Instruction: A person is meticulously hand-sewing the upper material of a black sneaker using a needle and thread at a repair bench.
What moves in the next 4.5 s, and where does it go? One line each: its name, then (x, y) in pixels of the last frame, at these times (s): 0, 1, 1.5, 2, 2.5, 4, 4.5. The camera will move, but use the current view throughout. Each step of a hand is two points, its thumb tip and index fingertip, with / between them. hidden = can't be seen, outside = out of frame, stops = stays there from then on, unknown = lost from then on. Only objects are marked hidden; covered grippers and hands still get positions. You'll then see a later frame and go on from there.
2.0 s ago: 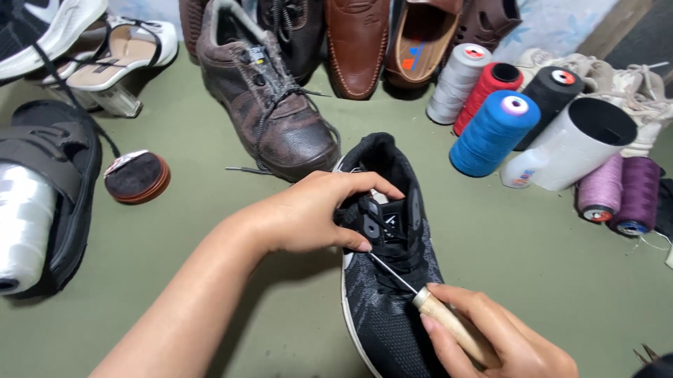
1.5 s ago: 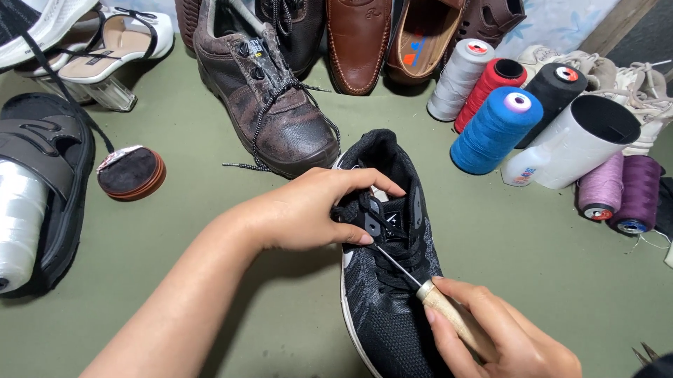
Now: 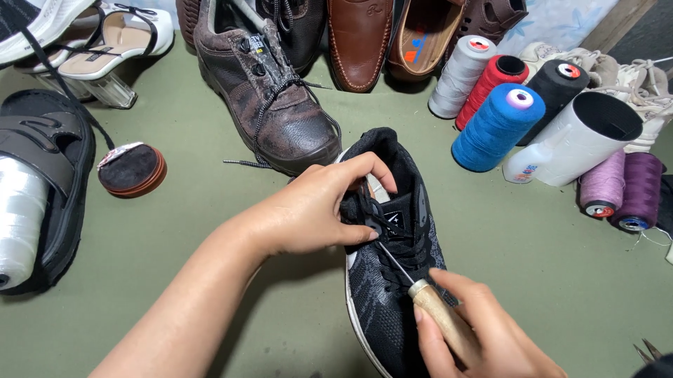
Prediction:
wooden-handled awl: (432, 305) (383, 315) (398, 323) (403, 324) (401, 326) (400, 330) (398, 333)
left hand: (367, 236)/(389, 194) (377, 221)/(387, 195) (370, 240)/(380, 193) stops
right hand: (434, 307)/(432, 277) (375, 339)/(363, 318) (386, 345)/(387, 322) (396, 358)/(393, 324) (396, 363)/(392, 322) (397, 362)/(394, 321) (395, 364)/(388, 320)

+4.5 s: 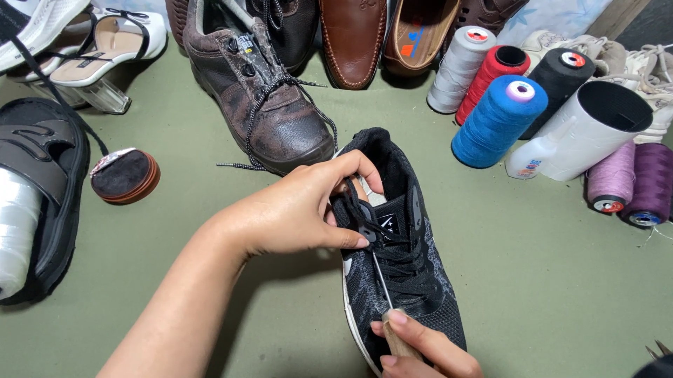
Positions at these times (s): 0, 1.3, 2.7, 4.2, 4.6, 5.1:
wooden-handled awl: (397, 335) (381, 319) (379, 337) (382, 338) stops
left hand: (363, 245)/(374, 197) (364, 250)/(371, 204) (357, 254)/(369, 227) stops
right hand: (395, 367)/(387, 322) (373, 346)/(371, 314) (367, 357)/(354, 351) (365, 361)/(358, 357) (367, 362)/(378, 326) (376, 365)/(384, 337)

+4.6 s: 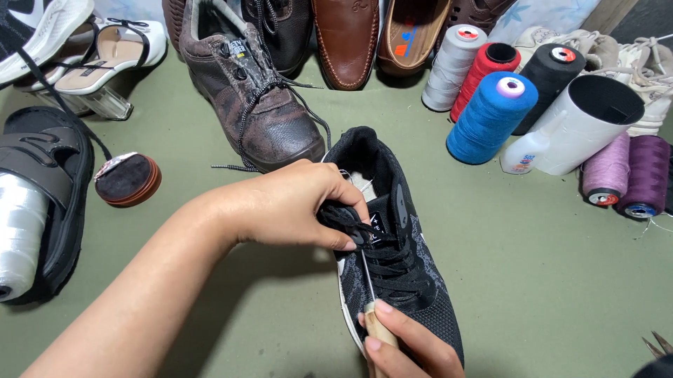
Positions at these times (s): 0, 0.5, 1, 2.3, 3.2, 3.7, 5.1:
wooden-handled awl: (379, 327) (381, 331) (396, 339) (452, 278) (424, 197) (430, 204) (454, 219)
left hand: (351, 250)/(367, 228) (351, 246)/(364, 226) (351, 251)/(364, 230) (350, 253)/(361, 240) stops
right hand: (364, 356)/(374, 320) (373, 358)/(380, 330) outside/(419, 343) (464, 277)/(466, 274) (429, 147)/(435, 186) (441, 163)/(430, 192) (476, 189)/(459, 209)

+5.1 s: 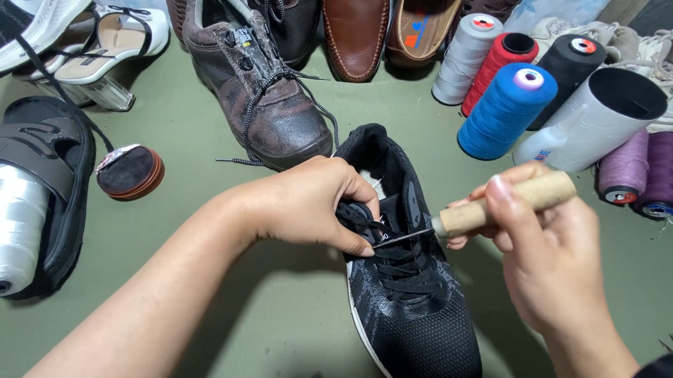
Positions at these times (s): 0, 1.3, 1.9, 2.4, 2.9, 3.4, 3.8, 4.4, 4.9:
wooden-handled awl: (470, 215) (453, 197) (448, 202) (442, 186) (439, 197) (438, 180) (500, 264) (450, 304) (449, 293)
right hand: (494, 184)/(474, 205) (473, 163)/(461, 181) (458, 165)/(450, 184) (454, 142)/(453, 158) (441, 156)/(441, 177) (440, 133)/(440, 155) (545, 252)/(519, 244) (465, 304)/(452, 290) (451, 286)/(447, 284)

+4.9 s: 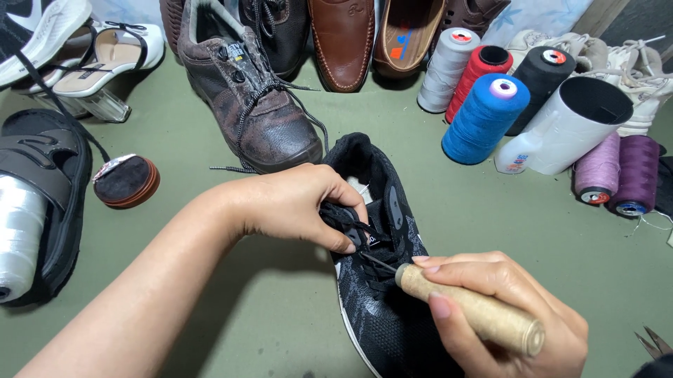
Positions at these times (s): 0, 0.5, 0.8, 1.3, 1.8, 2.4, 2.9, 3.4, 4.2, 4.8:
wooden-handled awl: (432, 290) (414, 288) (398, 299) (411, 322) (398, 328) (423, 318) (431, 310) (426, 303) (418, 312) (458, 291)
right hand: (434, 283)/(430, 281) (409, 279)/(406, 289) (392, 295)/(388, 290) (409, 343)/(411, 317) (397, 353)/(393, 326) (432, 342)/(422, 314) (437, 315)/(424, 304) (424, 304)/(415, 296) (419, 319)/(409, 306) (474, 283)/(457, 287)

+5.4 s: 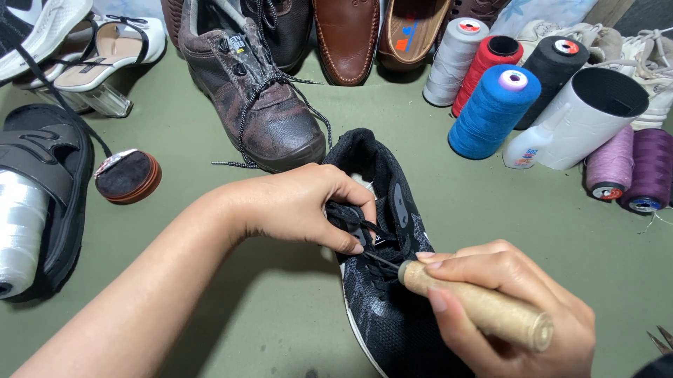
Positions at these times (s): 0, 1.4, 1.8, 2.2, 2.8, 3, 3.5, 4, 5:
wooden-handled awl: (439, 287) (451, 283) (442, 281) (416, 298) (400, 322) (437, 332) (547, 279) (495, 218) (495, 218)
left hand: (355, 251)/(367, 243) (359, 252)/(366, 245) (363, 247)/(368, 240) (356, 249)/(367, 237) (357, 250)/(365, 242) (357, 250)/(365, 241) (377, 244)/(387, 231) (364, 214)/(351, 179) (371, 216)/(375, 196)
right hand: (435, 279)/(433, 276) (451, 275)/(448, 272) (440, 274)/(439, 271) (404, 294)/(401, 295) (393, 347)/(388, 324) (444, 358)/(448, 323) (524, 262)/(544, 274) (403, 239)/(402, 243) (394, 246)/(419, 268)

